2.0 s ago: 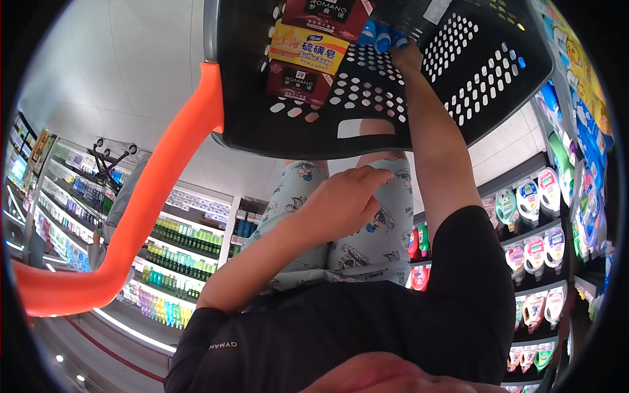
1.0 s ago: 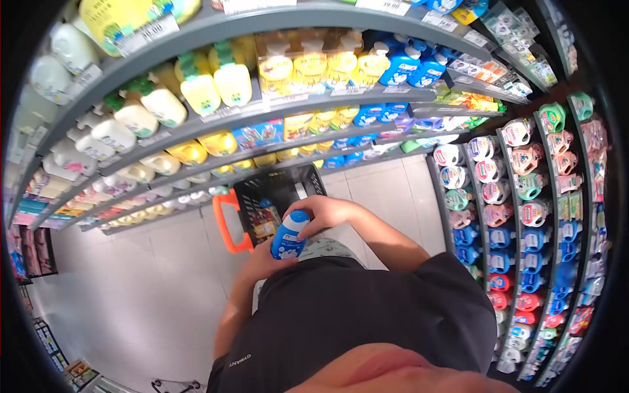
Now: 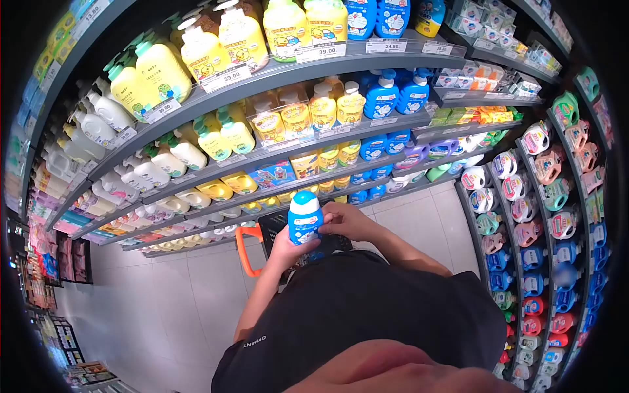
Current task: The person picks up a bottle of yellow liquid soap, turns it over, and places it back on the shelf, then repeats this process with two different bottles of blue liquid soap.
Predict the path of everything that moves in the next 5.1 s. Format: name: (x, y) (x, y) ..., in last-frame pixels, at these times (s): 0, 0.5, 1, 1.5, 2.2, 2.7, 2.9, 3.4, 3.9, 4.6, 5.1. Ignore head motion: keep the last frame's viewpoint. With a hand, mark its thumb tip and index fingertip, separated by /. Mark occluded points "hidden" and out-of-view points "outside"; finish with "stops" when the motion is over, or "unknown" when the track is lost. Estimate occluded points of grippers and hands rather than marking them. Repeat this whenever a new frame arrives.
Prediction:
blue soap bottle with white and blue cap: (305, 219) (375, 170) (398, 13) (377, 19) (366, 23) stops
black shopping basket with orange handle: (280, 234) (280, 234) (280, 234) (280, 234) (280, 234) (280, 234) (293, 243) (294, 242) (311, 236) (340, 230) (346, 225)
left hand: (318, 242)/(312, 223) (378, 205)/(367, 189) (376, 222)/(374, 210) (354, 226)/(351, 217) (334, 237)/(331, 226) (258, 256)/(246, 249) (251, 262)/(240, 253) (250, 261)/(240, 248) (266, 257)/(254, 243) (287, 251)/(274, 236) (301, 261)/(282, 246)
right hand: (321, 233)/(316, 219) (384, 183)/(378, 156) (407, 9)/outside (378, 22)/(372, 6) (379, 25)/(380, 18) (363, 186)/(360, 185) (378, 246)/(383, 245) (393, 291)/(397, 294) (390, 273)/(393, 276) (411, 260)/(413, 264) (414, 253)/(417, 256)

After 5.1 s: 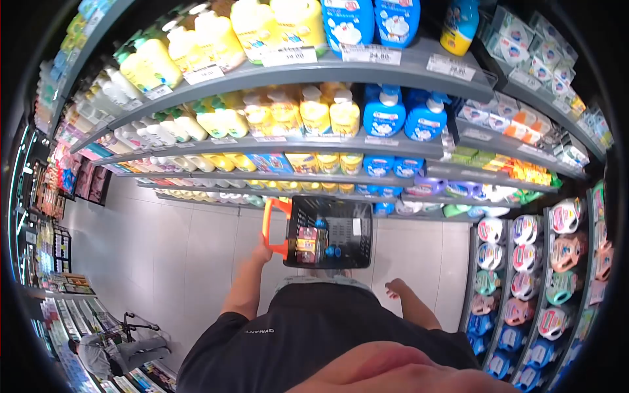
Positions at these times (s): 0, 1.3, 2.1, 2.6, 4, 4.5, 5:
blue soap bottle with white and blue cap: (337, 253) (337, 253) (337, 253) (337, 253) (320, 262) (306, 248) (295, 251)
black shopping basket with orange handle: (328, 232) (316, 231) stops
left hand: (269, 250)/(257, 230) (281, 261)/(283, 263) (295, 269)/(299, 267) (325, 282)/(330, 278) (307, 277)/(304, 243) (298, 278)/(302, 261) (283, 275)/(287, 262)
right hand: (384, 287)/(386, 290) (376, 278)/(378, 278) (362, 275)/(364, 278) (338, 255)/(340, 255) (315, 267)/(322, 258) (303, 270)/(306, 255) (300, 267)/(299, 258)

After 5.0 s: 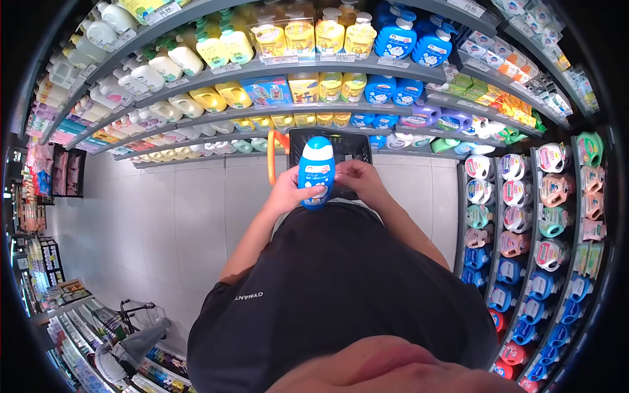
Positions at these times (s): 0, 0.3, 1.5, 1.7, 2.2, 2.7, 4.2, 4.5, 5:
blue soap bottle with white and blue cap: (316, 173) (312, 177) (327, 153) (331, 155) (341, 140) (341, 141) (335, 158) (356, 158) (334, 134)
left hand: (322, 189)/(322, 175) (318, 193)/(317, 177) (332, 169)/(330, 149) (334, 173)/(330, 152) (337, 169)/(331, 145) (336, 172)/(329, 140) (324, 168)/(330, 143) (345, 166)/(348, 137) (348, 146)/(338, 128)
right hand: (337, 178)/(334, 170) (334, 180)/(329, 171) (349, 151)/(344, 142) (350, 161)/(347, 148) (355, 154)/(351, 146) (358, 133)/(342, 130) (353, 136)/(334, 149) (342, 131)/(324, 140) (362, 104)/(336, 107)

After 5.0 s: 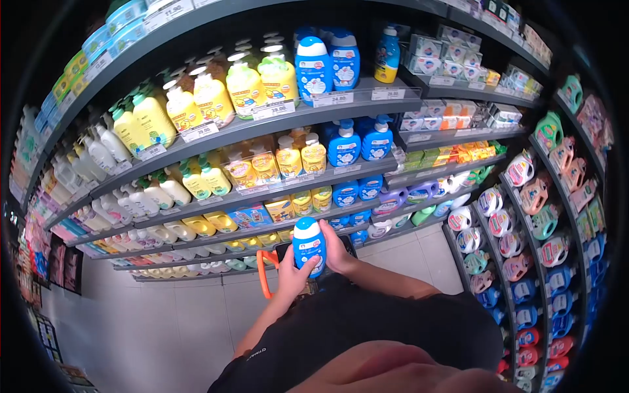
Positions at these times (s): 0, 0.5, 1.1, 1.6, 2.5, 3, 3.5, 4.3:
blue soap bottle with white and blue cap: (309, 248) (319, 244) (348, 250) (332, 250) (379, 143) hidden hidden (344, 61)
left hand: (317, 258)/(307, 245) (324, 256)/(301, 232) (318, 271)/(310, 251) (338, 272)/(332, 252) (268, 265)/(271, 258) (266, 274)/(269, 266) stops
right hand: (321, 221)/(301, 229) (335, 223)/(315, 230) (360, 225)/(342, 238) (347, 232)/(333, 237) (390, 125)/(391, 113) (363, 64)/(375, 52) (327, 75)/(336, 72) (328, 74)/(359, 59)

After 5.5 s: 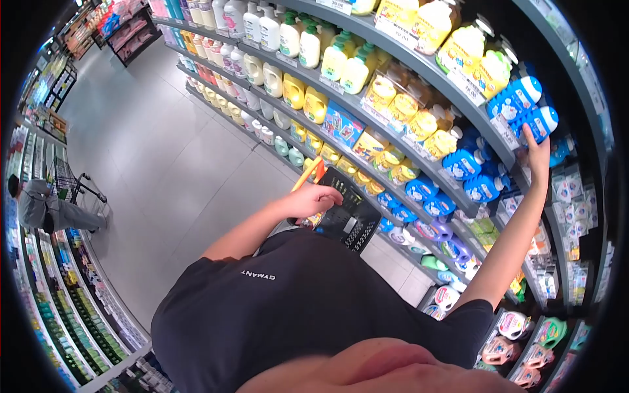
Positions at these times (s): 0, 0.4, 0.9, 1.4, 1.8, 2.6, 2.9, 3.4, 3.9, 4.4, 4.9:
blue and yellow pump bottle: (319, 231) (319, 231) (319, 231) (319, 231) (319, 231) (319, 231) (319, 231) (319, 231) (324, 229) (349, 223) (374, 174)
left hand: (332, 203)/(339, 202) (335, 201)/(343, 198) (356, 255)/(363, 262) (344, 241)/(349, 246) (341, 234)/(343, 239) (390, 235)/(406, 228) (345, 238)/(352, 234) (319, 260)/(321, 261) (310, 253)/(315, 254) (321, 238)/(328, 231) (373, 190)/(381, 173)
right hand: (525, 124)/(532, 124) (534, 141)/(552, 143) (338, 213)/(315, 190) (339, 188)/(329, 168) (339, 187)/(336, 166) (356, 231)/(352, 225) (355, 235)/(354, 229) (326, 237)/(330, 234) (323, 230)/(323, 229) (354, 229)/(358, 224) (443, 180)/(450, 167)

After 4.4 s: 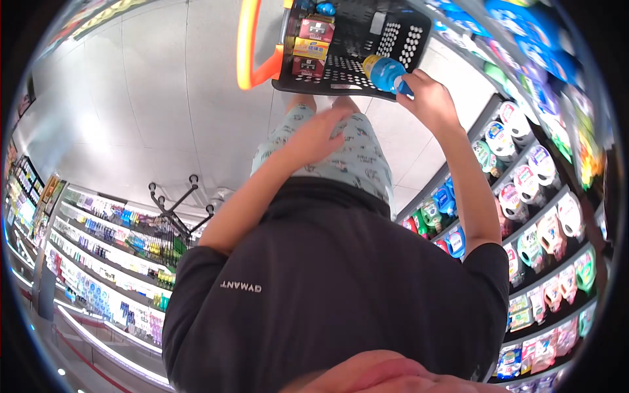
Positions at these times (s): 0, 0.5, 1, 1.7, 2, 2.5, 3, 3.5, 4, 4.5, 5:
blue and yellow pump bottle: (387, 75) (505, 377) hidden outside (311, 381) (303, 392) (303, 369) (304, 356) (321, 327) (356, 349) (359, 332)
left hand: (341, 135)/(349, 112) outside/(541, 335) unknown

